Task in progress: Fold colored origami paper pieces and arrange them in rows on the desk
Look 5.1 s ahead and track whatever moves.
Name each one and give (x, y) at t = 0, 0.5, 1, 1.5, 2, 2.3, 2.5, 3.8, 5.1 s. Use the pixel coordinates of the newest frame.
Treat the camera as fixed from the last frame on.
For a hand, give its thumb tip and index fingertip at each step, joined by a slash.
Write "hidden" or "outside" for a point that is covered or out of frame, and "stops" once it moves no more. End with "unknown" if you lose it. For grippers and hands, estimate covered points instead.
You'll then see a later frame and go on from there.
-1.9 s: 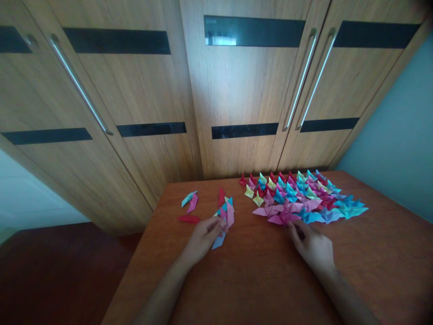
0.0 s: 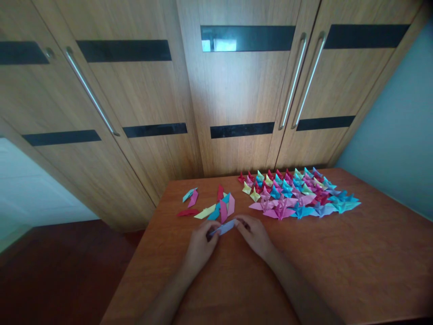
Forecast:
lavender paper boat: (225, 228) (264, 235) (275, 228) (274, 225) stops
blue paper boat: (214, 214) (214, 214) (214, 214) (214, 214) (214, 214) (214, 214) (214, 214) (207, 209) (260, 230)
left hand: (219, 232)/(222, 228) (255, 238)/(257, 237) (276, 250)/(282, 241) (288, 262)/(281, 243) (286, 261)/(281, 243) (285, 261)/(284, 245) (258, 240)/(263, 229) (206, 216)/(210, 211) (250, 243)/(256, 233)
right hand: (237, 223)/(232, 222) (271, 229)/(268, 234) (286, 228)/(289, 230) (289, 224)/(290, 221) (289, 227)/(288, 222) (292, 224)/(292, 220) (283, 226)/(281, 222) (240, 231)/(235, 232) (272, 229)/(271, 229)

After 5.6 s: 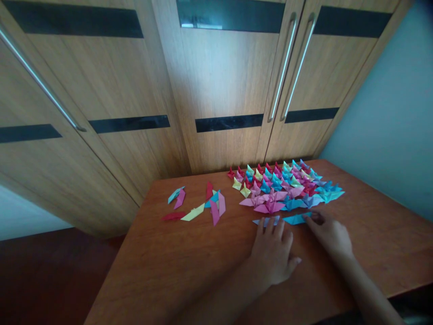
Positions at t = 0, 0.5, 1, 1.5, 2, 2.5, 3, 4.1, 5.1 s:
pink paper boat: (215, 213) (215, 213) (215, 213) (215, 213) (215, 213) (211, 212) (252, 237) (326, 217) (316, 212)
left hand: (306, 263)/(292, 236) (311, 267)/(293, 238) (259, 245)/(256, 224) (216, 227)/(218, 212) (220, 220)/(213, 217) (205, 219)/(206, 220) (250, 245)/(248, 242) (270, 231)/(271, 234) (262, 236)/(265, 239)
right hand: (306, 217)/(309, 213) (303, 215)/(305, 213) (297, 219)/(301, 214) (299, 216)/(305, 215) (261, 226)/(260, 223) (255, 233)/(252, 225) (254, 236)/(252, 232) (332, 214)/(339, 211) (322, 209)/(329, 207)

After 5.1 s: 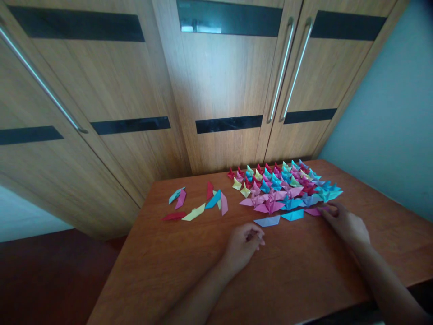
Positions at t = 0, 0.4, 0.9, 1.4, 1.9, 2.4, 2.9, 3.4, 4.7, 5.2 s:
yellow paper boat: (194, 213) (194, 213) (197, 213) (193, 208) (252, 223) (267, 231) (326, 204) (343, 209) stops
left hand: (262, 235)/(265, 238) (204, 209)/(204, 204) (194, 218)/(194, 214) (189, 211)/(191, 209) (249, 226)/(248, 223) (261, 233)/(262, 236) (245, 229)/(245, 230) (244, 235)/(247, 237) (217, 217)/(220, 212) (174, 223)/(176, 217)
right hand: (321, 209)/(328, 206) (309, 211)/(310, 205) (255, 224)/(252, 217) (255, 229)/(249, 224) (253, 228)/(249, 222) (266, 228)/(264, 238) (333, 206)/(333, 206) (353, 202)/(356, 208) (351, 209)/(352, 207) (289, 212)/(286, 209)

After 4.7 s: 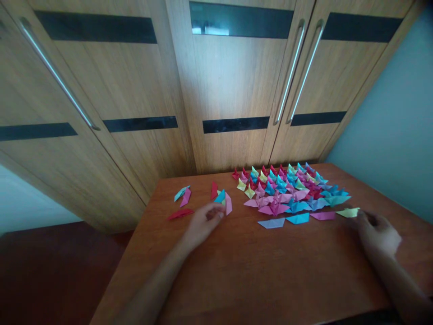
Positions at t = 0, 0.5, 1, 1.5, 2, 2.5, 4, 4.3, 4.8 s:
red paper boat: (181, 214) (183, 215) (181, 212) (248, 219) (271, 230) (297, 235) (295, 231) stops
left hand: (222, 216)/(225, 211) (180, 220)/(182, 214) (174, 215)/(177, 218) (241, 221)/(240, 224) (262, 227)/(265, 232) (277, 243)/(285, 243) (276, 248)/(277, 231) (220, 205)/(220, 200) (214, 205)/(216, 203)
right hand: (360, 214)/(361, 213) (295, 214)/(291, 211) (278, 223)/(273, 221) (260, 228)/(258, 221) (275, 226)/(270, 231) (304, 231)/(309, 230) (316, 231)/(316, 229) stops

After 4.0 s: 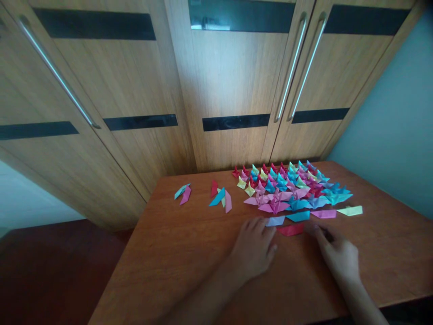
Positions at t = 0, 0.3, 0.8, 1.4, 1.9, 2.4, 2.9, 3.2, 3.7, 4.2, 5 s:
blue paper boat: (218, 198) (220, 196) (218, 201) (227, 197) (271, 232) (282, 236) (319, 225) stops
pink paper boat: (185, 196) (185, 196) (185, 196) (185, 196) (185, 196) (185, 196) (185, 196) (185, 196) (185, 196) (187, 192) (198, 192)
left hand: (275, 246)/(276, 228) (220, 202)/(219, 198) (214, 203)/(216, 200) (225, 202)/(226, 203) (267, 235)/(264, 237) (269, 233)/(274, 238) (250, 221)/(254, 224) (249, 222)/(252, 224) (244, 217)/(246, 218) (188, 195)/(184, 194) (198, 197)/(200, 195)
right hand: (316, 229)/(316, 226) (315, 228)/(313, 226) (314, 228)/(312, 226) (297, 227)/(294, 223) (265, 233)/(265, 230) (292, 234)/(289, 238) (327, 223)/(330, 223) (324, 222)/(331, 225) (328, 220)/(335, 214) (265, 216)/(259, 209) (255, 226)/(248, 221)

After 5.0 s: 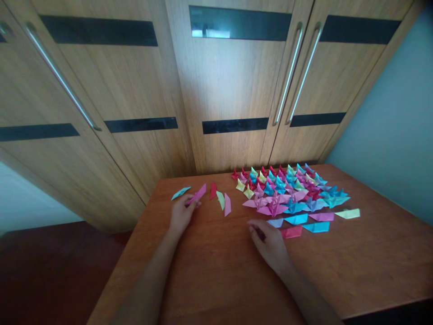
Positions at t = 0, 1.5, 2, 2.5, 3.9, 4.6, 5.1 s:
pink paper boat: (198, 194) (352, 220) (343, 227) (341, 224) (346, 225) stops
light blue paper boat: (180, 193) (180, 193) (180, 193) (180, 193) (188, 189) (184, 194) (207, 198)
left hand: (197, 199)/(199, 198) (248, 228)/(251, 232) (247, 228)/(250, 231) (248, 228)/(251, 232) (186, 194)/(185, 191) (181, 200)/(183, 196) (204, 200)/(205, 198)
right hand: (253, 229)/(247, 224) (358, 218)/(359, 222) (352, 221)/(358, 225) (349, 221)/(356, 220) (250, 238)/(244, 239) (252, 237)/(245, 238) (254, 231)/(249, 229)

